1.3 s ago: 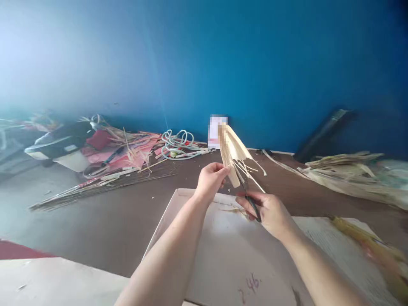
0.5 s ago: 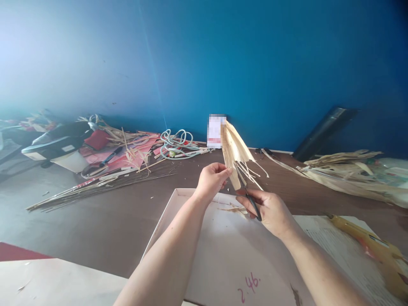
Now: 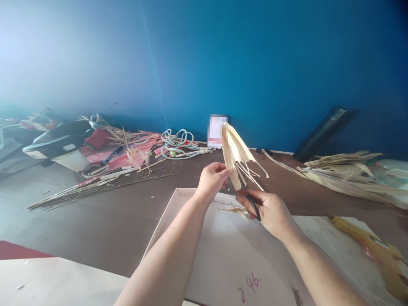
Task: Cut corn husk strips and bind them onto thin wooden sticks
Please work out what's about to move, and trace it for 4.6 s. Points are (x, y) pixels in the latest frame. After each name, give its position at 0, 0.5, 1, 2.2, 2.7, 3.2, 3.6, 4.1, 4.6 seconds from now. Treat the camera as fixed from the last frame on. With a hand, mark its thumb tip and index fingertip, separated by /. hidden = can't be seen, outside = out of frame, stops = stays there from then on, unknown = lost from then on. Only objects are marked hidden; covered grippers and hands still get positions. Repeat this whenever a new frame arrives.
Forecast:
dried corn husk with frayed end: (234, 149) (232, 149) (232, 150) (230, 144) (227, 143) (221, 140) (227, 142) (236, 148) (247, 154)
black-handled scissors: (248, 196) (247, 197) (248, 197) (248, 199) (245, 211) (248, 212) (252, 195) (247, 203) (252, 197)
left hand: (234, 168)/(228, 172) (234, 167)/(229, 172) (234, 167)/(228, 171) (228, 165)/(227, 166) (215, 163)/(218, 164) (211, 162)/(214, 162) (213, 164)/(216, 161) (222, 165)/(223, 164) (229, 169)/(231, 170)
right hand: (240, 200)/(238, 198) (239, 199)/(240, 203) (239, 199)/(240, 204) (239, 201)/(236, 199) (235, 214)/(233, 213) (237, 214)/(236, 213) (243, 202)/(240, 198) (238, 208)/(237, 208) (242, 200)/(238, 199)

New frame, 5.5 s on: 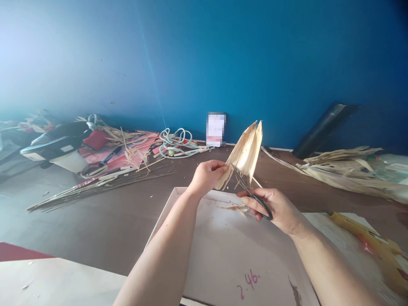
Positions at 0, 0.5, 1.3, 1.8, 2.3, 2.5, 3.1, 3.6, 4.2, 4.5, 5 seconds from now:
dried corn husk with frayed end: (246, 151) (247, 153) (246, 155) (248, 155) (250, 157) (253, 159) (255, 161) (258, 164) (262, 166) (264, 167) (265, 169)
left hand: (229, 167)/(228, 167) (229, 166)/(228, 170) (234, 171)/(229, 168) (234, 173)/(228, 169) (234, 174)/(228, 170) (234, 174)/(228, 171) (235, 175)/(230, 172) (236, 177)/(233, 173) (241, 182)/(237, 177) stops
right hand: (245, 200)/(239, 195) (245, 200)/(239, 196) (244, 203)/(239, 196) (245, 203)/(240, 198) (247, 203)/(244, 202) (248, 203)/(245, 202) (250, 206)/(244, 201) (251, 205)/(243, 202) (249, 204)/(243, 202) (249, 205)/(244, 202) (251, 206)/(244, 202)

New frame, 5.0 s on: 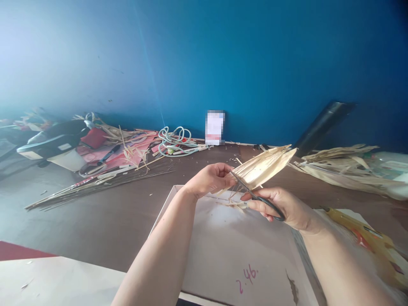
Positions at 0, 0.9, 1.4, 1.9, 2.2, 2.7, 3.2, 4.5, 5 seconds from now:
dried corn husk with frayed end: (263, 167) (247, 156) (222, 143) (233, 141) (240, 145) (225, 142) (213, 140) (197, 136) (198, 135)
black-handled scissors: (254, 196) (242, 183) (244, 186) (245, 173) (245, 177) (249, 184) (255, 173) (234, 184) (235, 184)
left hand: (239, 181)/(236, 176) (232, 174)/(231, 165) (217, 160)/(214, 160) (227, 161)/(223, 164) (233, 164)/(228, 166) (225, 158)/(222, 163) (221, 162)/(222, 157) (212, 154)/(209, 157) (213, 154)/(210, 157)
right hand: (249, 203)/(243, 200) (236, 189)/(233, 191) (237, 191)/(233, 186) (231, 179)/(235, 174) (232, 179)/(237, 174) (242, 197)/(240, 189) (246, 176)/(242, 176) (228, 190)/(228, 190) (227, 190)/(227, 189)

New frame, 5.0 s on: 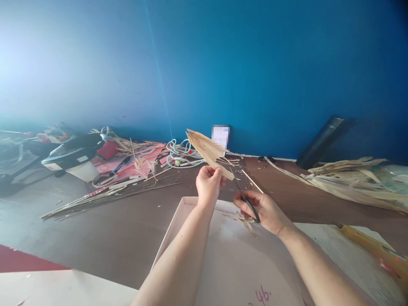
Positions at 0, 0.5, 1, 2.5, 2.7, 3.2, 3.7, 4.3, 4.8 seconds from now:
dried corn husk with frayed end: (207, 149) (207, 149) (225, 156) (204, 144) (206, 144) (207, 144) (218, 147) (221, 148) (223, 148)
black-handled scissors: (243, 197) (259, 188) (284, 184) (266, 203) (261, 208) (269, 194) (279, 190) (279, 194) (275, 195)
left hand: (221, 167)/(218, 170) (218, 168)/(216, 171) (225, 175)/(223, 177) (211, 165)/(209, 167) (212, 165)/(210, 167) (214, 165)/(212, 168) (220, 169)/(218, 171) (221, 170)/(220, 172) (222, 171)/(221, 173)
right hand: (236, 203)/(235, 202) (252, 193)/(253, 189) (272, 192)/(284, 184) (262, 214)/(252, 206) (255, 217)/(250, 212) (261, 202)/(260, 196) (274, 198)/(285, 200) (275, 203)/(283, 202) (272, 200)/(287, 204)

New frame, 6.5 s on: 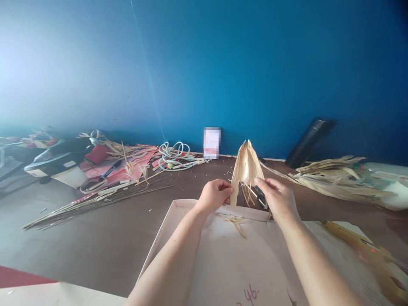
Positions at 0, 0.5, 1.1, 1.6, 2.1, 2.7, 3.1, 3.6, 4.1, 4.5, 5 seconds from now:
dried corn husk with frayed end: (247, 167) (251, 167) (294, 185) stops
left hand: (233, 189)/(232, 191) (231, 186)/(231, 187) (225, 182)/(226, 184) (216, 173)/(216, 175) (202, 163)/(203, 164) (172, 173)/(172, 175) (168, 179)/(168, 180) (169, 182)/(171, 178) (168, 178)/(170, 173) (172, 173)/(174, 171) (179, 174)/(177, 174)
right hand: (257, 178)/(257, 186) (260, 178)/(260, 183) (250, 184)/(248, 183) (238, 192)/(236, 190) stops

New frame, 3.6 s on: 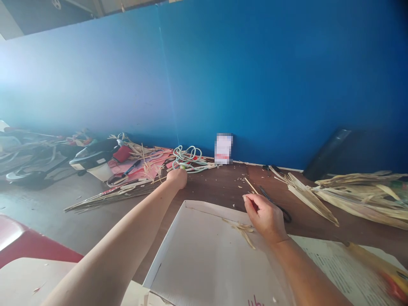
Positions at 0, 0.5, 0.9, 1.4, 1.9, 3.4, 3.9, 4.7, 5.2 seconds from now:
short thin binding strand: hidden hidden hidden hidden (208, 170) (245, 191) (245, 191) (243, 188) (246, 190)
left hand: (181, 183)/(183, 179) (180, 179)/(182, 175) (184, 175)/(186, 173) (191, 177)/(189, 176) (212, 170)/(208, 171) (241, 188)/(240, 191) (241, 189)/(239, 191) (233, 184)/(232, 183) (210, 173)/(208, 176)
right hand: (247, 200)/(245, 198) (247, 200)/(245, 198) (246, 200)/(245, 198) (247, 200)/(245, 199) (248, 200)/(244, 200) (252, 196)/(250, 195) (251, 197)/(250, 196) (254, 196)/(252, 194) (254, 196)/(253, 193)

